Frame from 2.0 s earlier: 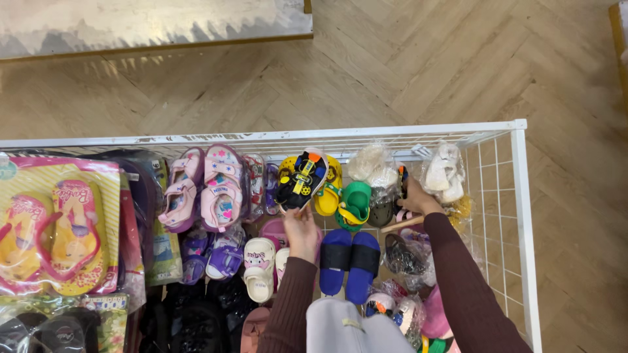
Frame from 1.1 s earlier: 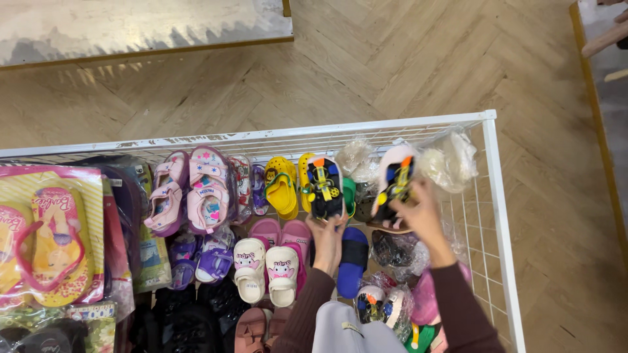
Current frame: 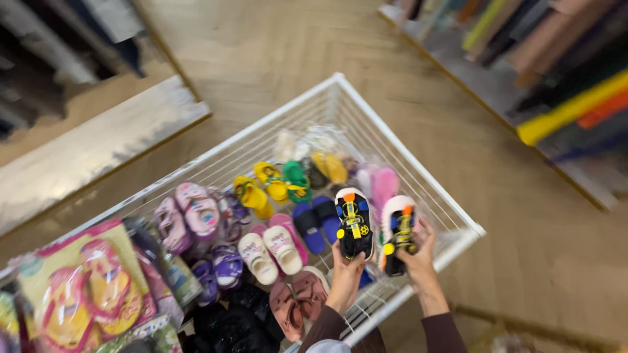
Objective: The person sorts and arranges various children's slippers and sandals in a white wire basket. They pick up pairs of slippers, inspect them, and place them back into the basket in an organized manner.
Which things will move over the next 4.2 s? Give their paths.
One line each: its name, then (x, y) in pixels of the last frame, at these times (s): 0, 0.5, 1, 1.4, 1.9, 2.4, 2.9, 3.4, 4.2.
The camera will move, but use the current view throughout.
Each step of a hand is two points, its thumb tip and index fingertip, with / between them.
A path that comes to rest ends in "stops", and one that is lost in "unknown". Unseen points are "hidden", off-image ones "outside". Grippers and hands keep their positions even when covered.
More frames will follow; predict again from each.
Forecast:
black and yellow toddler sandal: (353, 225) (507, 311) outside outside outside outside outside hidden hidden
black and yellow toddler sandal: (398, 233) (513, 346) outside outside outside outside outside hidden hidden
bagged pair of black and yellow sandals: (379, 230) (379, 230) (379, 230) (379, 230) (379, 230) (379, 230) (379, 230) (368, 227) (367, 252)
left hand: (363, 257)/(345, 238) (476, 344)/(472, 316) outside outside outside outside (480, 350)/(489, 327) (370, 280)/(367, 267) (338, 269)/(343, 266)
right hand: (399, 252)/(419, 227) (491, 347)/(507, 329) outside outside outside outside outside/(506, 347) (372, 246)/(389, 227) (383, 249)/(378, 250)

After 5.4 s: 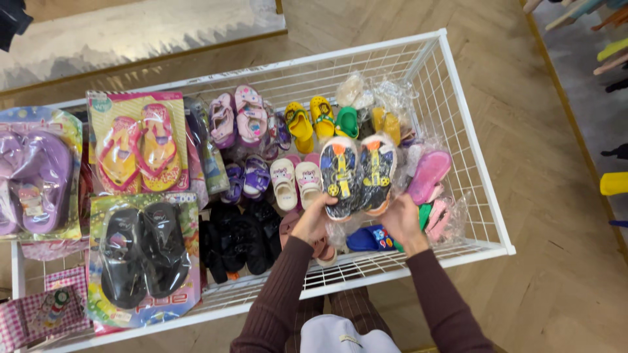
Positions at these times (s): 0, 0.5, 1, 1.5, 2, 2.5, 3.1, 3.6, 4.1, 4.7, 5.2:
bagged pair of black and yellow sandals: (358, 177) (348, 182) (348, 184) (346, 194) (334, 200) (343, 200) (359, 229) (371, 224) (369, 225) (367, 229) (366, 222)
blue cartoon slide: (371, 238) (371, 238) (371, 238) (371, 238) (368, 237) (426, 134) (418, 121) stops
green clog with yellow strap: (420, 221) (420, 221) (420, 221) (420, 221) (420, 221) (420, 221) (436, 200) (459, 141) (459, 141) (459, 141) (454, 139)
left hand: (334, 199)/(343, 193) (324, 194)/(339, 196) (326, 187)/(332, 175) (330, 196)/(340, 188) (324, 204)/(329, 189) (334, 204)/(338, 192) (352, 228)/(354, 222) (360, 225)/(371, 222) (367, 229)/(368, 215) (362, 239)/(362, 237) (387, 180)/(381, 184)
right hand: (395, 194)/(378, 182) (364, 186)/(360, 179) (366, 177)/(370, 164) (380, 198)/(374, 197) (385, 241)/(376, 217) (412, 158)/(429, 147) (432, 215)/(409, 207) (393, 204)/(398, 208) (384, 215)/(382, 195) (383, 213)/(383, 198) (451, 140)/(469, 127)

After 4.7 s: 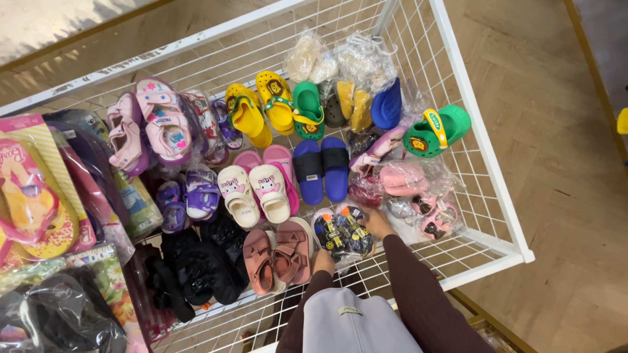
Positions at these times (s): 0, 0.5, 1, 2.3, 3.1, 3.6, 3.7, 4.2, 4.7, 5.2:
green clog with yellow strap: (308, 110) (308, 110) (308, 110) (311, 119) (282, 98) (272, 102) (270, 101) stops
green clog with yellow strap: (437, 131) (425, 132) (417, 139) (231, 120) (244, 122) (242, 120) (240, 120) stops
left hand: (336, 256)/(336, 251) (351, 189)/(347, 193) (377, 181)/(382, 183) (225, 123)/(212, 113) (242, 127)/(222, 121) (230, 130)/(218, 119) (234, 130)/(216, 117) (241, 127)/(215, 112) (248, 120)/(218, 107) (249, 122)/(214, 108)
right hand: (355, 221)/(353, 203) (419, 144)/(440, 126) (426, 133)/(440, 116) (312, 123)/(312, 115) (275, 109)/(285, 99) (264, 105)/(285, 83) (261, 108)/(282, 85) (259, 111)/(268, 86) (259, 119)/(276, 81) (263, 113)/(276, 78)

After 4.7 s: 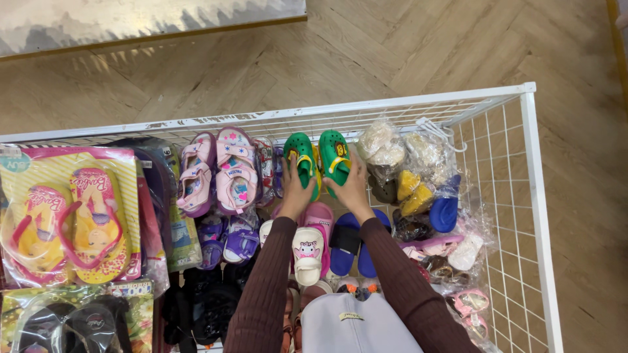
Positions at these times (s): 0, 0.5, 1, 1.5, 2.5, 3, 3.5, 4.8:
green clog with yellow strap: (300, 165) (298, 167) (297, 158) (302, 165) (296, 158) (297, 161) (300, 160) (305, 153)
left hand: (313, 177)/(289, 156) (313, 179)/(285, 157) (295, 171)/(291, 168) (305, 156)/(298, 155) (308, 161)/(297, 146) (300, 175)/(290, 160) (308, 170)/(295, 156) (317, 174)/(302, 157)
right hand: (325, 180)/(354, 151) (333, 181)/(357, 153) (334, 197)/(345, 170) (331, 197)/(342, 171) (310, 194)/(310, 177) (320, 198)/(325, 185) (336, 179)/(344, 163) (365, 183)/(375, 167)

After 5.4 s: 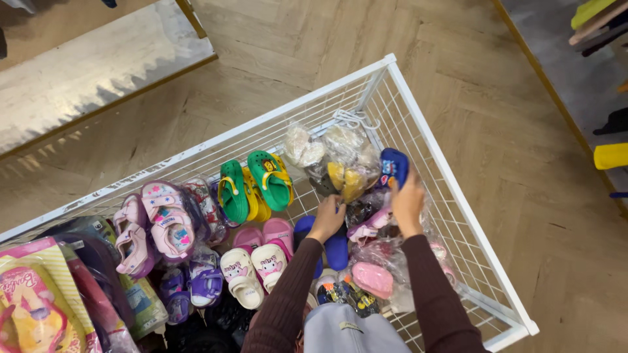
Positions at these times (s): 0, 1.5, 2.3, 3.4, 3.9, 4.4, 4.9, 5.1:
blue cartoon slide: (394, 169) outside outside outside outside stops
left hand: (342, 206)/(337, 198) outside outside outside outside outside outside outside
right hand: (394, 179)/(410, 162) outside outside outside outside outside outside outside

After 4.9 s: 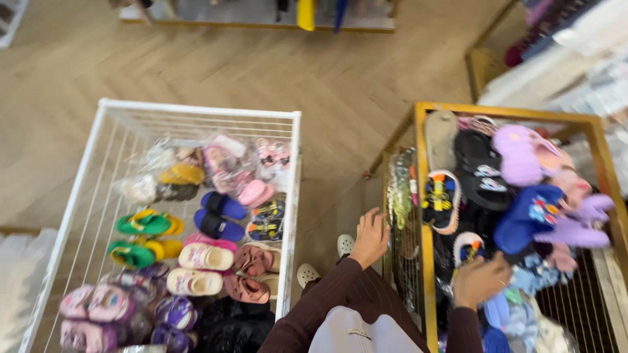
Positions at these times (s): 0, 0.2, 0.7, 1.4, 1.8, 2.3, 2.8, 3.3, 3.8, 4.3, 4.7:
green clog with yellow strap: (143, 224) (143, 224) (143, 224) (143, 224) (143, 224) (148, 218) (132, 219) (126, 210) (130, 227) (116, 225) (116, 221)
bagged small pink slippers: (255, 192) (255, 192) (255, 192) (248, 200) (183, 133) (151, 149) (146, 136) (145, 139) (132, 126) (118, 130) (118, 130)
bagged cream baby shoes: (135, 188) (135, 188) (135, 188) (135, 188) (135, 188) (135, 188) (135, 188) (135, 188) (135, 188) (137, 188) (139, 142)
left hand: (387, 228)/(384, 214) (359, 219)/(355, 205) (252, 203)/(249, 199) (195, 177)/(190, 179) (170, 166)/(157, 169) (154, 185)/(143, 204) (146, 197)/(128, 208) (148, 194)/(130, 200) (154, 220)/(125, 218) (150, 217)/(118, 222) (158, 208)/(128, 201)
right hand: (478, 257)/(499, 253) (438, 226)/(450, 216) (264, 198)/(254, 195) (254, 195)/(242, 184) (191, 142)/(193, 129) (153, 155)/(153, 140) (154, 142)/(150, 131) (166, 156)/(152, 151) (170, 153)/(147, 147) (146, 184)/(139, 173) (149, 129)/(131, 126)

